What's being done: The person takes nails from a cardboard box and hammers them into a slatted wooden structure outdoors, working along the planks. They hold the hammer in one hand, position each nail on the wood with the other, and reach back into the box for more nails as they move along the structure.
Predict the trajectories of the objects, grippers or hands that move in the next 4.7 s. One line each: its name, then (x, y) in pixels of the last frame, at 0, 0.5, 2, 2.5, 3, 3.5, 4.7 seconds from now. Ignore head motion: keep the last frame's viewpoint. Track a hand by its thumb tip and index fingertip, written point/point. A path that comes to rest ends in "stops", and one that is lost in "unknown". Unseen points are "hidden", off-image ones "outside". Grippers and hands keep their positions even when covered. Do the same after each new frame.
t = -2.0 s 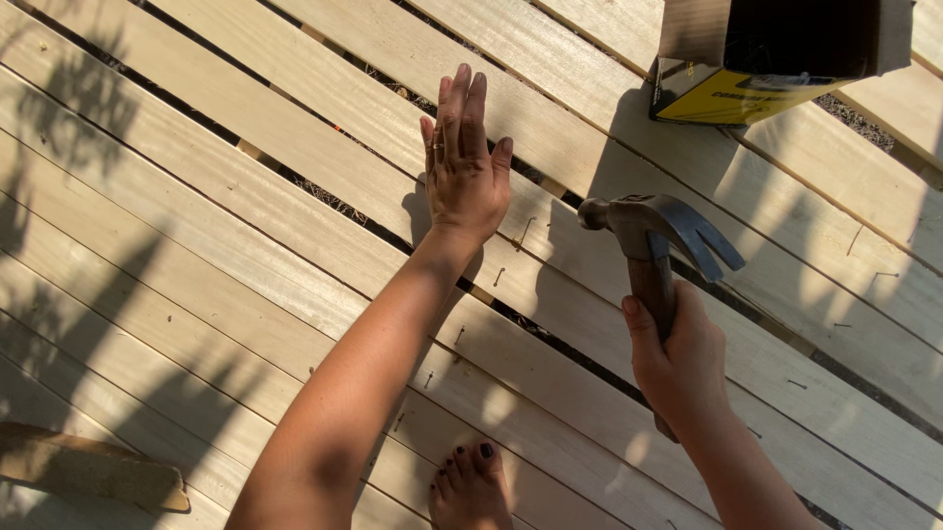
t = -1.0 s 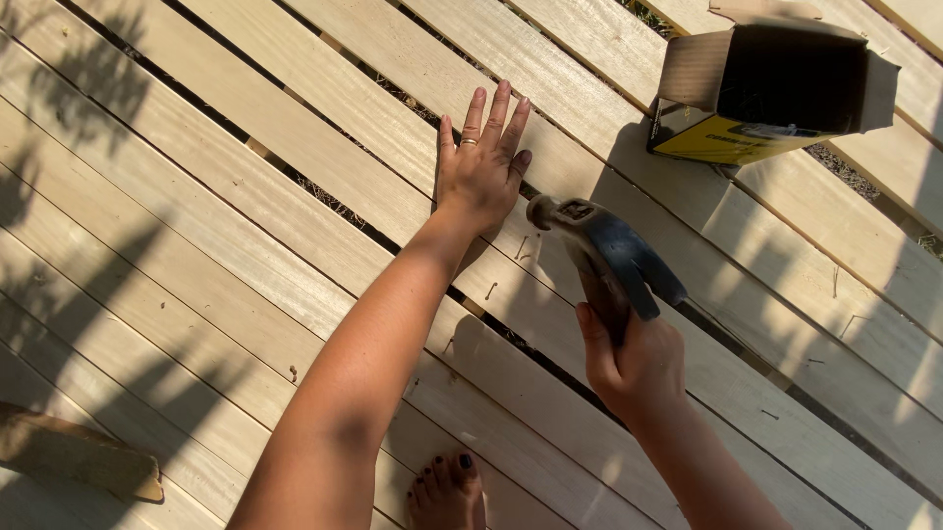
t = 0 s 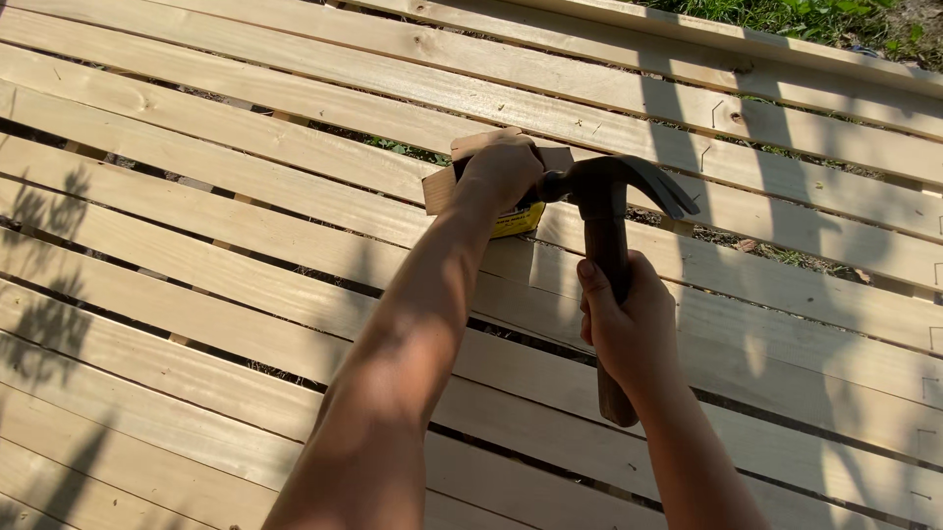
claw hammer with wooden handle: (606, 247) (630, 256) (573, 276) (526, 328) (537, 322) stops
steel nail: hidden hidden (448, 235) (415, 270) (408, 269) (411, 265) (428, 278)
left hand: (523, 181)/(525, 182) (520, 184)/(517, 182) (447, 241)/(447, 237) (402, 278)/(405, 278) (406, 265)/(410, 283) (411, 268)/(421, 255) (426, 274)/(433, 268)
right hand: (583, 261)/(591, 277) (607, 267)/(607, 289) (557, 290)/(557, 302) (514, 339)/(517, 346) (528, 331)/(531, 348) stops

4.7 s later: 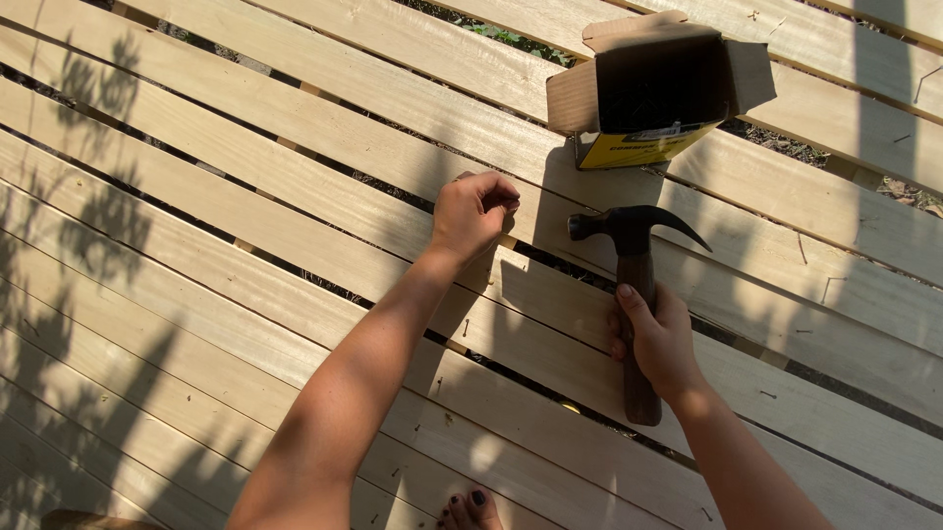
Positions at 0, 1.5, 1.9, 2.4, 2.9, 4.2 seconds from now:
claw hammer with wooden handle: (635, 275) (591, 234) (605, 224) (600, 235) (578, 223) (711, 92)
left hand: (506, 201)/(516, 195) (525, 204)/(521, 166) (524, 200)/(520, 161) (482, 218)/(498, 189) (475, 214)/(498, 186) (559, 86)/(555, 84)
right hand: (622, 283)/(622, 304) (573, 260)/(604, 257) (588, 253)/(616, 255) (572, 258)/(601, 247) (568, 252)/(598, 245) (688, 144)/(686, 124)

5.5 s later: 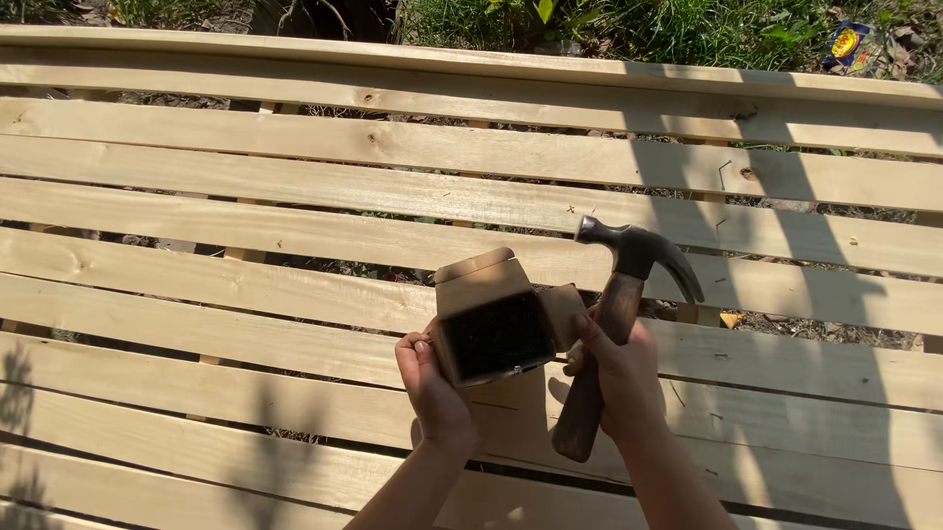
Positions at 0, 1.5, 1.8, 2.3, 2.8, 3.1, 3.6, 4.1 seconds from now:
claw hammer with wooden handle: (619, 305) (534, 364) (539, 361) (540, 360) (534, 370) (508, 388) (515, 407) (492, 378)
yellow cardboard nail box: (498, 327) (618, 198) stops
left hand: (418, 341)/(428, 334) (438, 358)/(435, 357) (441, 357)/(437, 358) (441, 357)/(438, 359) (449, 362)/(445, 361) (446, 361)/(444, 362) (415, 381)/(432, 346) (410, 375)/(433, 340)
right hand: (574, 317)/(587, 317) (510, 387)/(524, 387) (514, 386)/(528, 388) (514, 386)/(527, 380) (519, 394)/(534, 391) (508, 420)/(527, 391) (496, 426)/(504, 405) (490, 405)/(507, 386)

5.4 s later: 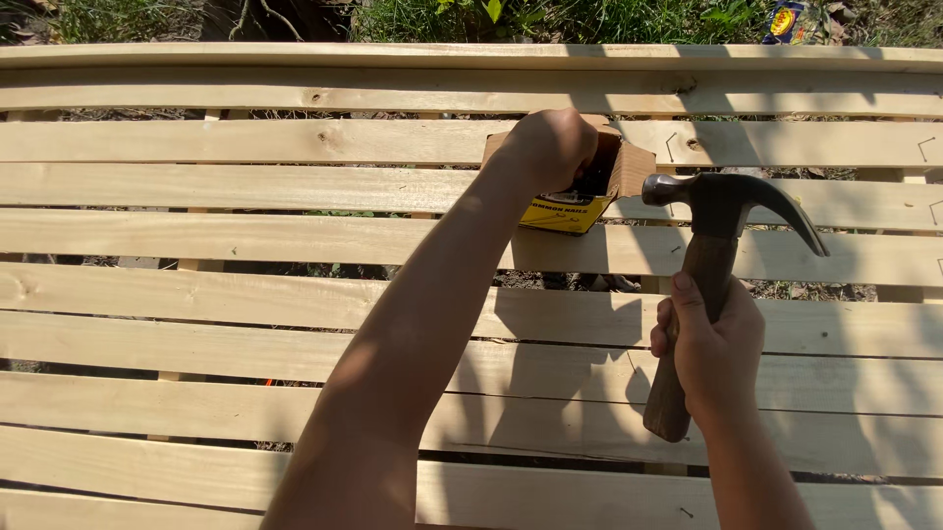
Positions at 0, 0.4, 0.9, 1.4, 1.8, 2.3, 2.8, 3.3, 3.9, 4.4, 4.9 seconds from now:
claw hammer with wooden handle: (709, 262) (646, 286) (519, 327) (522, 326) (523, 326) (504, 318) (482, 320) (499, 301) (460, 319) (628, 237) (725, 254)
steel nail: hidden (452, 215) (410, 300) (410, 300) (411, 300) (415, 306) (414, 304) (411, 311) stops
left hand: (566, 163)/(572, 163) (445, 214)/(445, 209) (413, 301)/(415, 291) (413, 301)/(412, 295) (414, 302)/(412, 295) (423, 308)/(406, 263) (419, 303)/(406, 261) (393, 309)/(391, 289) (385, 328)/(393, 295) (446, 213)/(453, 188) (570, 169)/(576, 160)
right hand: (679, 274)/(680, 291) (616, 300)/(618, 313) (509, 353)/(532, 337) (513, 355)/(536, 335) (514, 356)/(532, 333) (498, 351)/(518, 338) (467, 349)/(487, 332) (488, 333)/(509, 317) (446, 335)/(468, 311) (594, 254)/(618, 264) (691, 262)/(699, 277)

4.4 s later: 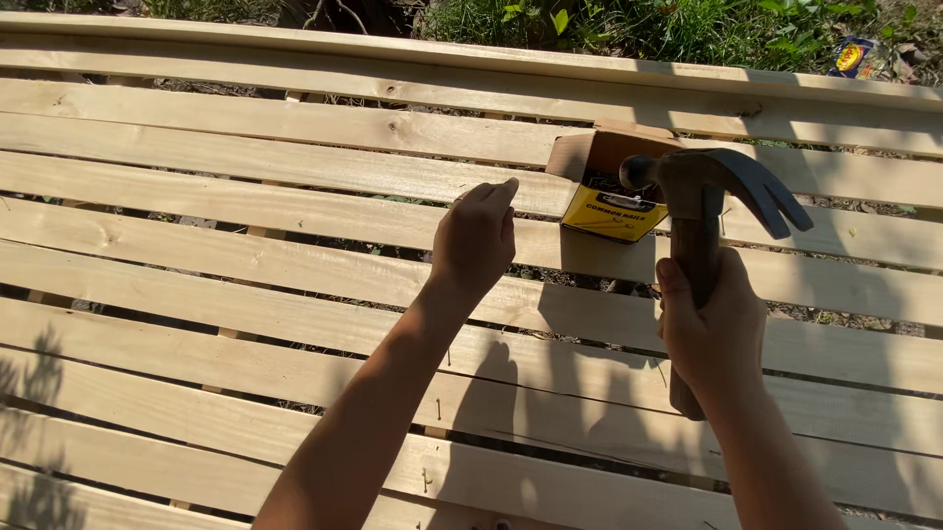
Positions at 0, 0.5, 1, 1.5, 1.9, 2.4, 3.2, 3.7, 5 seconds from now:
claw hammer with wooden handle: (694, 250) (795, 276) (723, 268) (551, 281) (556, 290) (551, 285) (531, 248) (523, 252) (740, 83)
steel nail: hidden hidden (537, 166) (462, 228) (471, 231) (472, 233) (460, 229) stops
left hand: (506, 211)/(516, 187) (626, 181)/(632, 173) (519, 163)/(516, 164) (466, 227)/(462, 227) (474, 229)/(471, 233) (474, 237)/(471, 236) (457, 269)/(452, 243) (454, 268)/(453, 244) (646, 199)/(652, 194)
right hand: (658, 263)/(679, 276) (758, 280)/(763, 297) (693, 276)/(693, 289) (539, 301)/(558, 296) (544, 312)/(564, 307) (538, 306)/(559, 306) (510, 267)/(534, 264) (513, 273)/(535, 269) (712, 120)/(733, 114)

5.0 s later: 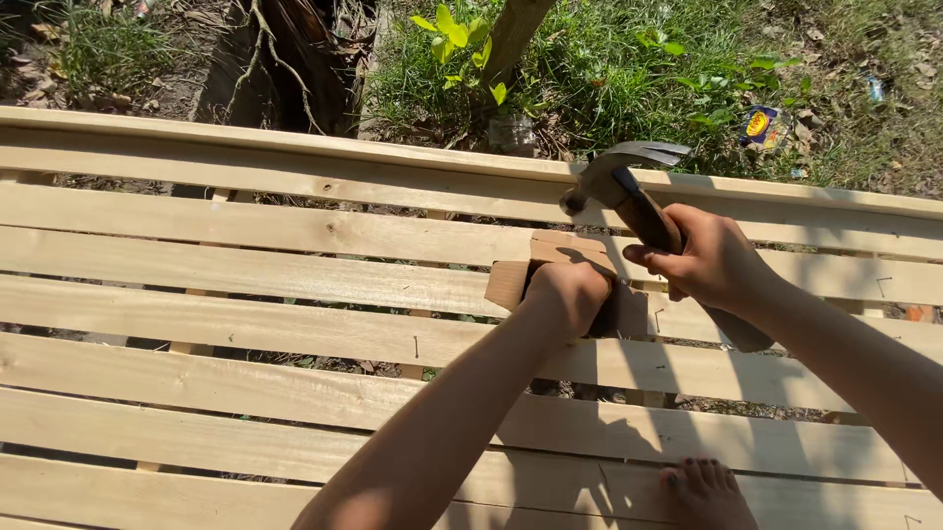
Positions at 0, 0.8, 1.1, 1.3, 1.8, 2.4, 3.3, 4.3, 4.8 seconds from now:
claw hammer with wooden handle: (651, 224) (610, 165) (643, 129) (625, 80) (499, 165) (485, 177) (469, 192) (473, 281) (473, 281)
yellow cardboard nail box: (575, 287) (581, 204) (599, 181) stops
steel nail: hidden hidden (473, 253) (412, 216) (411, 181) (417, 175) (418, 184) (425, 192) (425, 192)
left hand: (580, 305)/(586, 298) (537, 233)/(535, 231) (474, 263)/(471, 265) (405, 224)/(398, 224) (406, 181)/(404, 187) (416, 182)/(412, 185) (411, 195)/(410, 189) (392, 227)/(381, 148) (407, 221)/(392, 153)
right hand: (630, 257)/(648, 246) (613, 212)/(613, 188) (624, 159)/(637, 150) (612, 116)/(615, 128) (487, 198)/(498, 193) (474, 205)/(490, 196) (471, 218)/(484, 204) (442, 226)/(440, 148) (444, 224)/(442, 153)

